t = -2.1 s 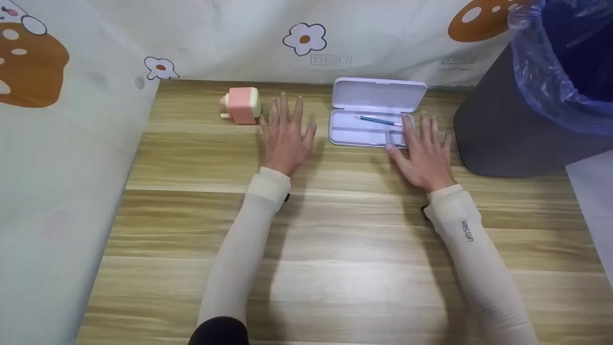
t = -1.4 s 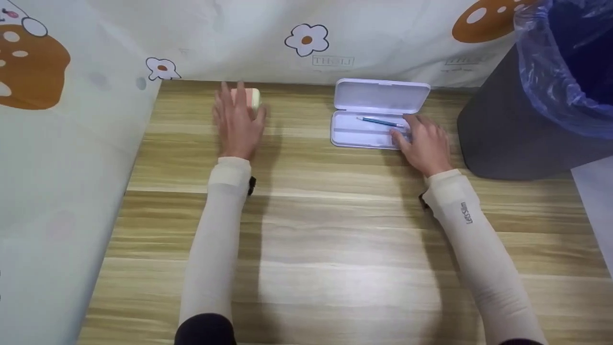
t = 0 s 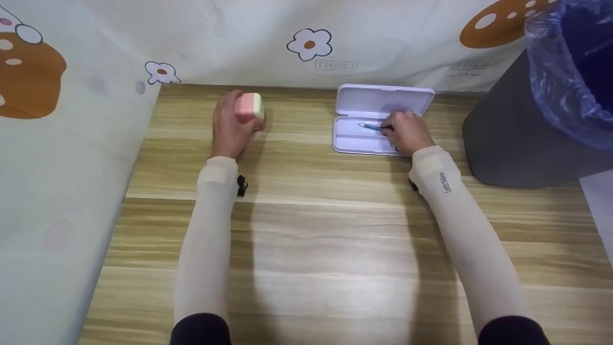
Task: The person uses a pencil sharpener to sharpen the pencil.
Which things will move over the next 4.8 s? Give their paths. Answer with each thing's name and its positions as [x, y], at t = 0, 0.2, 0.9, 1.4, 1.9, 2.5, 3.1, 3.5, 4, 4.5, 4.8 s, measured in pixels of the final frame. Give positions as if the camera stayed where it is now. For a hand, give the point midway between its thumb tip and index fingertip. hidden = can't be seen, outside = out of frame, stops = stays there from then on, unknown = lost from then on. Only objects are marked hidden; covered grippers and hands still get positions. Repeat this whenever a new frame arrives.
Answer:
pink hand-crank pencil sharpener: [248, 108] [248, 109] [295, 135] [344, 168] [352, 174] [353, 175] [354, 174] [355, 175] [355, 175] [349, 176] [348, 176]
blue pencil: [380, 128] [380, 129] [386, 142] [389, 172] [388, 179] [383, 176] [378, 175] [373, 177] [371, 177] [375, 177] hidden
left hand: [246, 108] [247, 107] [296, 134] [346, 168] [354, 175] [355, 177] [355, 178] [355, 177] [355, 176] [333, 170] [324, 172]
right hand: [377, 131] [378, 132] [385, 148] [388, 177] [387, 184] [381, 180] [376, 178] [368, 178] [364, 178] [355, 171] [343, 172]

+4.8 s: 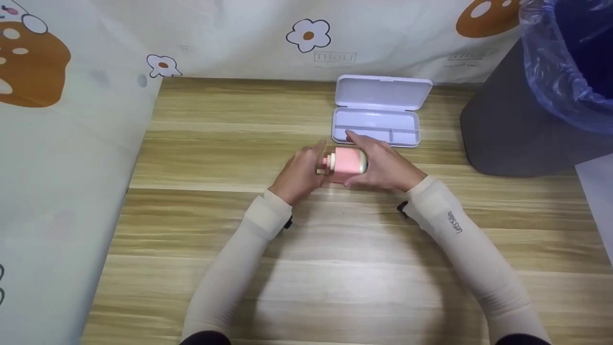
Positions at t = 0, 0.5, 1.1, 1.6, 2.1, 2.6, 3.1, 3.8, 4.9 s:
left hand: [323, 162] [323, 175] [321, 176] [323, 175] [320, 172] [317, 168] [316, 166] [315, 165] [320, 148]
right hand: [342, 161] [336, 165] [338, 174] stops

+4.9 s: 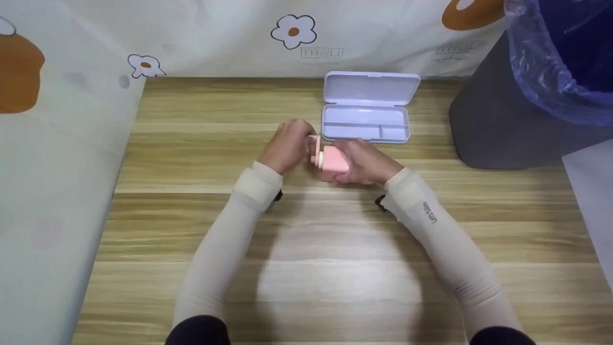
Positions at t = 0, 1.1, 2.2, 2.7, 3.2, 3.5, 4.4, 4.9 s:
left hand: [309, 146] [310, 163] [308, 192] [307, 192] [309, 188] [310, 182] [308, 157] [306, 146]

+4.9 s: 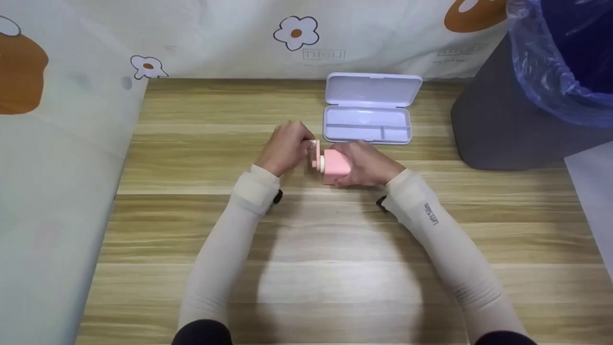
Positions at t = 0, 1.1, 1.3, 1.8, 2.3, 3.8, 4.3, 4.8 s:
left hand: [308, 147] [312, 169] [309, 180] [309, 191] [311, 196] [307, 164] [307, 154] [307, 149]

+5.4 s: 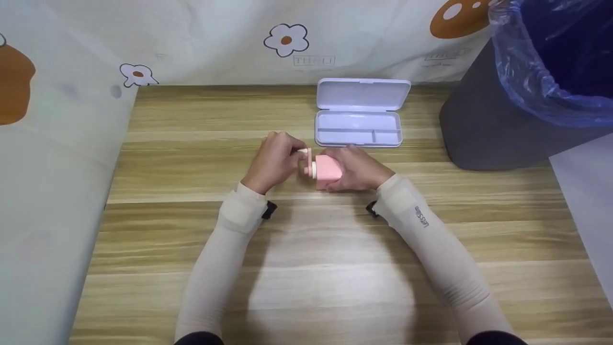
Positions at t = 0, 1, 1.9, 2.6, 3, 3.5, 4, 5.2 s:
left hand: [301, 158] [305, 186] [304, 199] [304, 195] [304, 187] [302, 173] [302, 162] [302, 156]

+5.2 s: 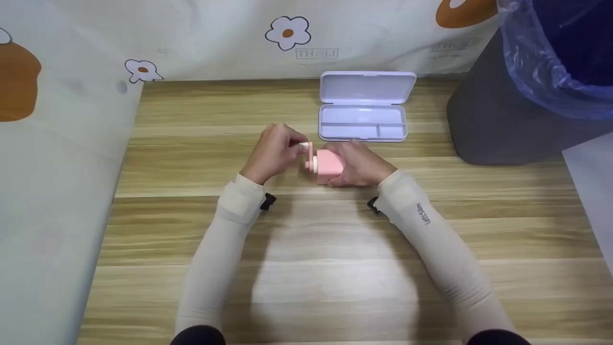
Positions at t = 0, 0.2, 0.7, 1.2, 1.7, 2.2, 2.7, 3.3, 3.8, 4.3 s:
left hand: [304, 151] [305, 154] [307, 165] [305, 181] [302, 196] [304, 196] [305, 185] [303, 166] [303, 160] [302, 158]

